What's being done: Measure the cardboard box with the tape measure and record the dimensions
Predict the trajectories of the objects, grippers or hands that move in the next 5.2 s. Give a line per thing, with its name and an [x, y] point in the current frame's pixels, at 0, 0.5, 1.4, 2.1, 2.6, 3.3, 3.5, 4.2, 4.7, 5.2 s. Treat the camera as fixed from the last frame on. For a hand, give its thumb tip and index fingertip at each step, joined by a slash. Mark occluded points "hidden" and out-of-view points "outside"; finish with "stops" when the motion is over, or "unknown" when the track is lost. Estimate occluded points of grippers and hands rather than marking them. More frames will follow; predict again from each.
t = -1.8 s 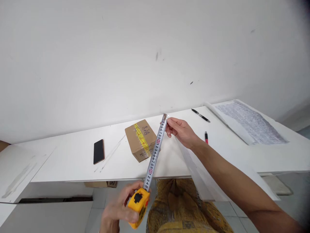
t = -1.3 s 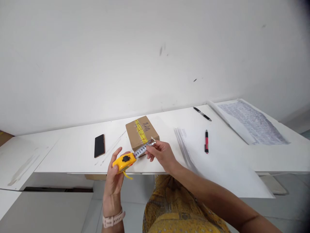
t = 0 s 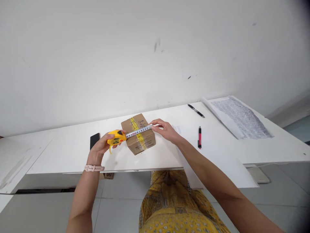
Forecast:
yellow tape measure: [116, 137] [114, 142] [116, 142] [116, 146] [132, 183] [127, 165] [123, 161] [148, 167] [153, 170] [153, 168]
cardboard box with yellow tape: [139, 134] [139, 134] [139, 134] [139, 134] [139, 134] [146, 138] [148, 136] [147, 138] [146, 136] [147, 132]
left hand: [115, 136]/[126, 133] [112, 141]/[123, 137] [114, 143]/[125, 139] [114, 151]/[124, 142] [129, 189]/[134, 167] [127, 162]/[129, 152] [123, 156]/[128, 150] [148, 158]/[150, 158] [157, 166]/[151, 155] [158, 167]/[152, 154]
right hand: [151, 127]/[148, 126] [148, 129]/[144, 127] [150, 130]/[146, 128] [151, 131]/[148, 131] [150, 138]/[145, 134] [152, 134]/[155, 125] [151, 124]/[153, 122] [152, 126]/[142, 123] [144, 125]/[141, 123] [144, 119]/[142, 119]

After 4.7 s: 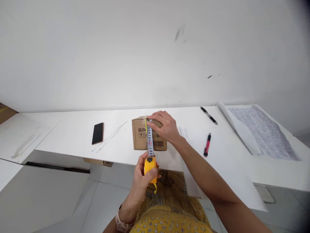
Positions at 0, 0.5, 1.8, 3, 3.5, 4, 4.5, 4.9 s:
yellow tape measure: [151, 169] [151, 167] [186, 173] [167, 142] stops
cardboard box with yellow tape: [149, 133] [150, 130] [142, 124] stops
red and black pen: [207, 145] [207, 145] [207, 145] [208, 133] [207, 133] stops
left hand: [156, 167]/[151, 154] [156, 168]/[152, 152] [194, 186]/[184, 154] [192, 172]/[191, 142] [190, 174]/[192, 143] stops
right hand: [148, 122]/[146, 119] [150, 115]/[148, 115] [198, 151]/[189, 149] [199, 125]/[194, 128] [192, 130]/[198, 135] stops

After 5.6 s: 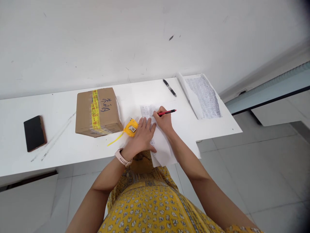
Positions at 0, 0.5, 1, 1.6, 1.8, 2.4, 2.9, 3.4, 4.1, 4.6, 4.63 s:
yellow tape measure: [131, 127] [131, 127] [131, 127] [134, 128] [136, 130] [122, 160] [99, 179] [103, 178] [65, 172] [82, 170] [80, 174]
cardboard box with yellow tape: [98, 113] [98, 113] [98, 113] [98, 113] [98, 113] [98, 113] [98, 113] [98, 113] [98, 113] [107, 121] [106, 121]
red and black pen: [164, 113] [165, 112] [166, 113] [165, 123] stops
left hand: [155, 152]/[154, 124] [154, 152]/[155, 124] [154, 152]/[154, 123] [138, 134]/[135, 120] [142, 136]/[135, 118] [129, 172]/[104, 138] [84, 199]/[100, 165] [85, 192]/[100, 164] [59, 187]/[65, 158] [70, 185]/[87, 154] [69, 189]/[88, 157]
right hand: [155, 112]/[160, 116] [155, 112]/[160, 116] [156, 112]/[161, 116] [172, 119]/[164, 113] [169, 121]/[162, 117] [124, 145]/[126, 146] [96, 81]/[105, 89] [95, 93]/[95, 95] [116, 88]/[111, 90] [121, 90]/[111, 93] [124, 87]/[112, 91]

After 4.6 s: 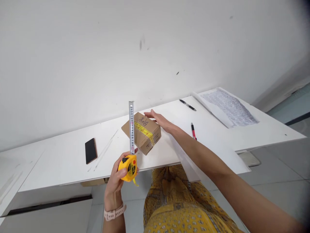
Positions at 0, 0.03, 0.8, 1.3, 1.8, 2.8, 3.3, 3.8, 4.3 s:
yellow tape measure: [128, 168] [128, 170] [104, 156] [107, 159] [108, 160] [137, 174] [150, 180] [150, 179] [151, 176]
left hand: [126, 170]/[131, 155] [126, 172]/[132, 156] [101, 155]/[115, 152] [103, 154]/[117, 152] [105, 160]/[118, 153] [138, 179]/[137, 155] [152, 182]/[150, 164] stops
right hand: [150, 109]/[143, 113] [152, 107]/[144, 112] [150, 118]/[146, 119] [150, 120]/[148, 119] [150, 119]/[149, 119] [152, 120]/[148, 118] [150, 113]/[141, 108] [148, 113]/[137, 114] [148, 113]/[138, 112]

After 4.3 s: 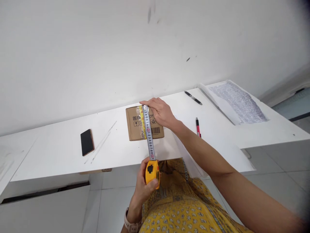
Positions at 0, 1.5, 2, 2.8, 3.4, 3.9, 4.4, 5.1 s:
yellow tape measure: [153, 173] [161, 141] [183, 131] [178, 138] stops
cardboard box with yellow tape: [145, 122] [130, 123] stops
red and black pen: [198, 128] [204, 126] [199, 121] [198, 121] [193, 118] stops
left hand: [155, 183]/[153, 162] [169, 148]/[159, 129] [189, 136]/[186, 122] [183, 144]/[184, 132] stops
right hand: [152, 105]/[140, 103] [200, 123]/[203, 128] [201, 120]/[194, 117] [181, 118]/[184, 121] [180, 119]/[187, 124] stops

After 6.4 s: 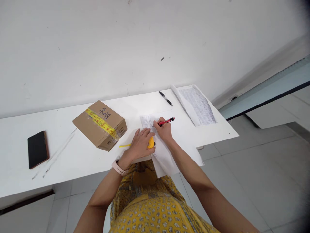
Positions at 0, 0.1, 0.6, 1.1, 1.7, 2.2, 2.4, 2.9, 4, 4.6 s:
yellow tape measure: [150, 142] [150, 142] [150, 141] [150, 141] [150, 141] [150, 141] [150, 142] [142, 138] [131, 150] [95, 179]
red and black pen: [164, 122] [164, 122] [164, 122] [165, 120] [163, 121] [164, 121] [165, 121] [160, 128] stops
right hand: [155, 121]/[160, 126] [155, 121]/[160, 126] [155, 121]/[160, 126] [155, 120]/[160, 125] [155, 121]/[160, 125] [155, 121]/[160, 125] [156, 120]/[160, 124] [174, 126]/[165, 120] [130, 159]/[126, 143] [115, 132]/[109, 128]

